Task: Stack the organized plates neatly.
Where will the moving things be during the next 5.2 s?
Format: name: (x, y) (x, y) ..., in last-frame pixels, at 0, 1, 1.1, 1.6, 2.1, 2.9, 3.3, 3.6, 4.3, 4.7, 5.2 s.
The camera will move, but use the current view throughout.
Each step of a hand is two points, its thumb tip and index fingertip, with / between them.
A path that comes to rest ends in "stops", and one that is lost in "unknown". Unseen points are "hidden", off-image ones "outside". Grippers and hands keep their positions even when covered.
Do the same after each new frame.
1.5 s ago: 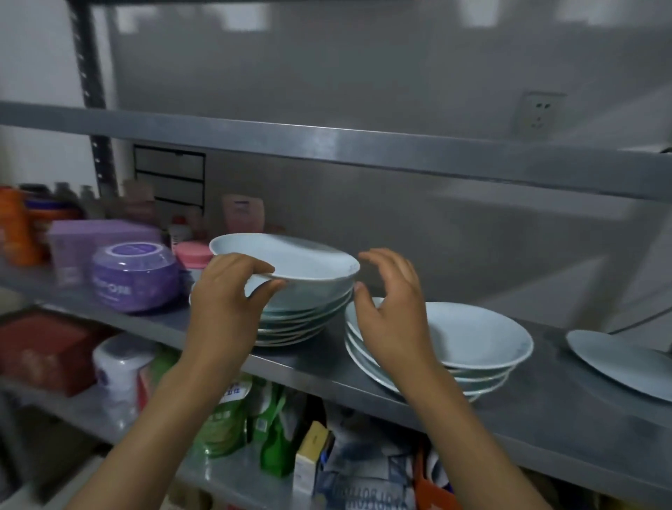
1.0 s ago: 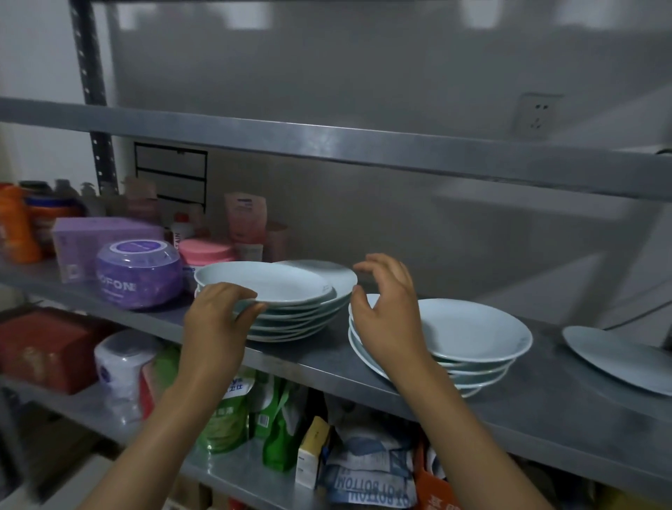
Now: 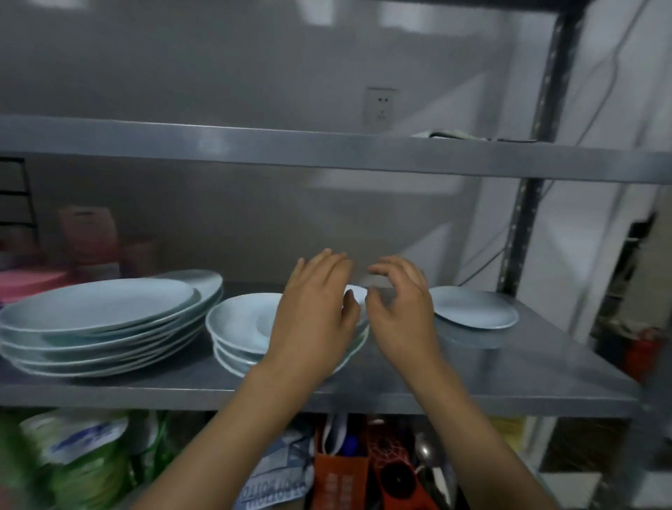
pale blue plate: (471, 307) (466, 307) (468, 309) (466, 298) (368, 260) (266, 313) (264, 315) (264, 315) (273, 312) stops
stack of pale blue plates: (271, 334) (271, 334) (271, 334) (271, 334) (271, 334) (271, 334) (271, 334) (271, 334) (294, 335) stops
left hand: (344, 297)/(345, 267) (426, 339)/(429, 314) (427, 338)/(430, 313) (428, 344)/(437, 309) (347, 298)/(354, 288) (250, 339)/(256, 332) (242, 346)/(239, 317) (198, 341)/(210, 326) (216, 313)/(243, 311) (218, 303)/(247, 298) (212, 293)/(242, 294)
right hand: (374, 290)/(366, 272) (480, 333)/(471, 323) (481, 335)/(474, 329) (482, 332)/(484, 329) (407, 301)/(406, 294) (330, 326)/(305, 308) (389, 310)/(384, 300) (370, 308)/(349, 304) (377, 313)/(358, 307) (388, 309)/(366, 304) (381, 291)/(364, 289)

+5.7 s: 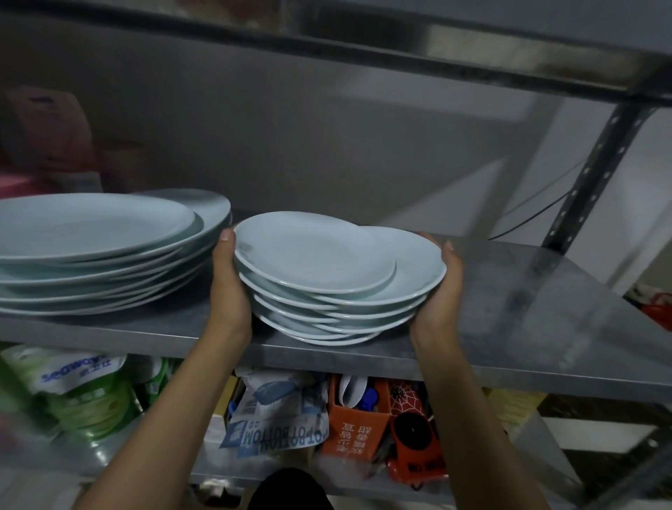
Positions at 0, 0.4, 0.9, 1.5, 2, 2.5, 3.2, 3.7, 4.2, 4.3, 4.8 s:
pale blue plate: (314, 251) (313, 251) (323, 249) (325, 248) (326, 249) (330, 250) (332, 252) (330, 253) (333, 257) (331, 258) (334, 268)
left hand: (232, 226)/(264, 230) (232, 231)/(268, 233) (244, 233)/(267, 232) (245, 228)/(244, 211) (253, 237)/(259, 216) (255, 238)/(263, 217) (254, 242)/(262, 222) (255, 236)/(261, 225) (260, 240)/(273, 235) (259, 240)/(270, 236) (270, 245)/(269, 232)
right hand: (438, 244)/(400, 239) (436, 248)/(400, 238) (435, 250)/(401, 241) (430, 248)/(398, 242) (434, 250)/(399, 242) (431, 251)/(394, 243) (421, 260)/(390, 255) (415, 257)/(393, 247) (396, 259)/(373, 249) (394, 261)/(371, 252) (391, 273)/(389, 249)

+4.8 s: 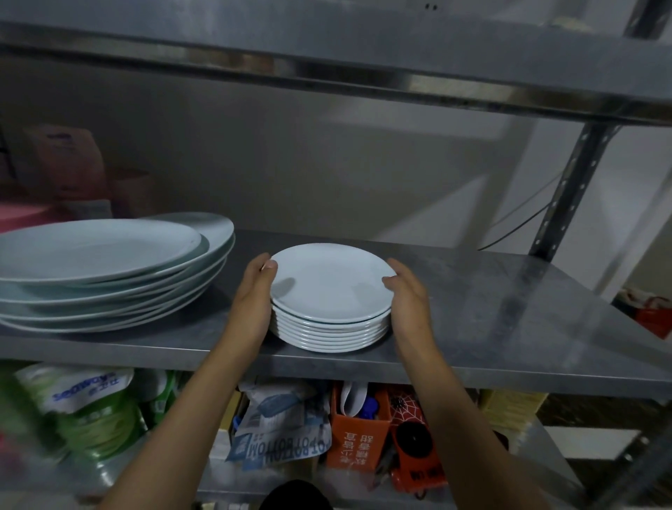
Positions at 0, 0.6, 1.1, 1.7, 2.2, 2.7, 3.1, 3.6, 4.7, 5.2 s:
pale blue plate: (94, 250) (94, 250) (94, 250) (94, 250) (94, 250) (94, 249) (98, 248) (104, 248) (122, 251) (122, 252)
stack of pale blue plates: (111, 276) (111, 276) (111, 276) (111, 276) (111, 274) (122, 275) (123, 273) (129, 272) (128, 276) (127, 277)
left hand: (271, 261)/(270, 249) (261, 256)/(264, 250) (203, 269)/(186, 222) outside outside outside/(22, 258) outside/(1, 249) outside outside/(20, 230) outside/(10, 232)
right hand: (384, 283)/(382, 261) (381, 282)/(382, 263) (264, 251)/(271, 202) (175, 252)/(205, 235) (200, 235)/(195, 246) (175, 261)/(194, 260) (226, 230)/(223, 235) (221, 216)/(203, 221) (201, 243)/(194, 230) (206, 240)/(202, 231)

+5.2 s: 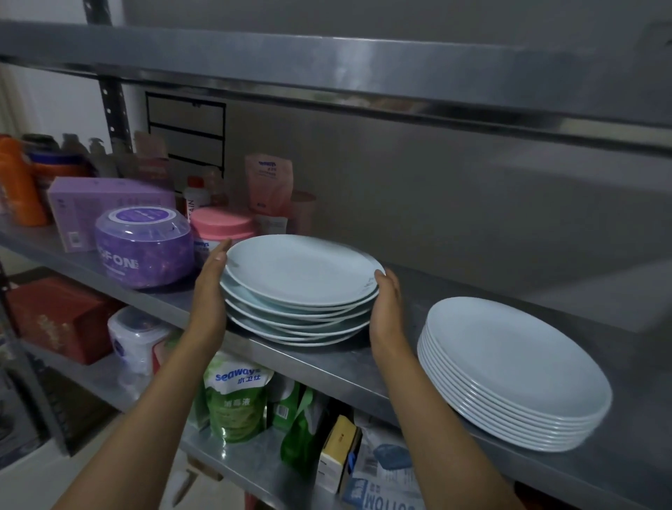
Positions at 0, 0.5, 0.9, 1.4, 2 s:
left hand: (223, 249)/(233, 239) (225, 251)/(246, 243) (236, 252)/(248, 251) (234, 255)/(241, 246) (238, 270)/(241, 246)
right hand: (375, 273)/(370, 263) (374, 273)/(367, 263) (369, 272)/(356, 273) (356, 288)/(357, 272) (361, 294)/(373, 268)

